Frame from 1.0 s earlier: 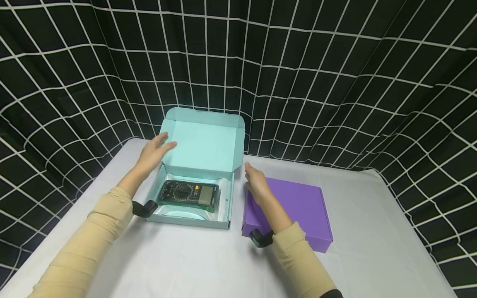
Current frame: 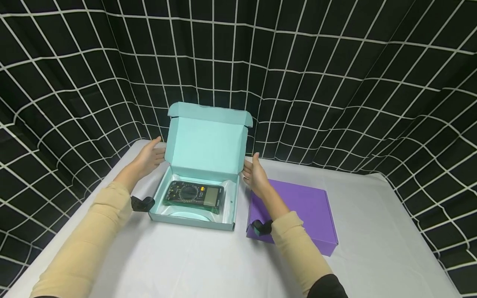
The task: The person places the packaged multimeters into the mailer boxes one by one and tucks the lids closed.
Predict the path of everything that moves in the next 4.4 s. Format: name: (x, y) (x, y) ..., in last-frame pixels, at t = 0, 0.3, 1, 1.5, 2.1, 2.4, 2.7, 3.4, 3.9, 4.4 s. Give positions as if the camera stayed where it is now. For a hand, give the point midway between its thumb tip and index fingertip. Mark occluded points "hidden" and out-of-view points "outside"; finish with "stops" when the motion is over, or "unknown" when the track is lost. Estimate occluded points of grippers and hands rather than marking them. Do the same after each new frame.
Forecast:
mint green mailer box: (202, 173) (199, 176) (195, 188) (194, 189) (194, 190) (193, 194) (193, 196) (193, 199) stops
left hand: (167, 143) (162, 154) (161, 168) (141, 148) (161, 160) (157, 172) (157, 185) (158, 200) (149, 212) (149, 214)
right hand: (254, 157) (256, 163) (248, 172) (260, 156) (239, 169) (240, 180) (237, 192) (234, 209) (233, 226) (234, 225)

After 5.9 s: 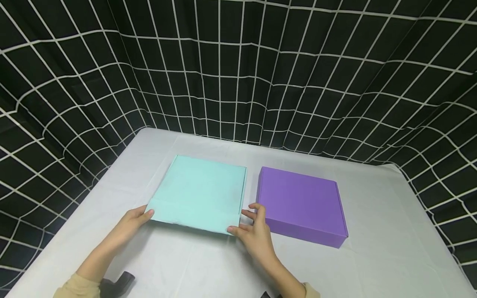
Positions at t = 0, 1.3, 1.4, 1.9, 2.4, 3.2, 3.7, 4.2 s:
right hand: (243, 217) (243, 223) (244, 224) (242, 220) (240, 227) (242, 226) (242, 218) (242, 214)

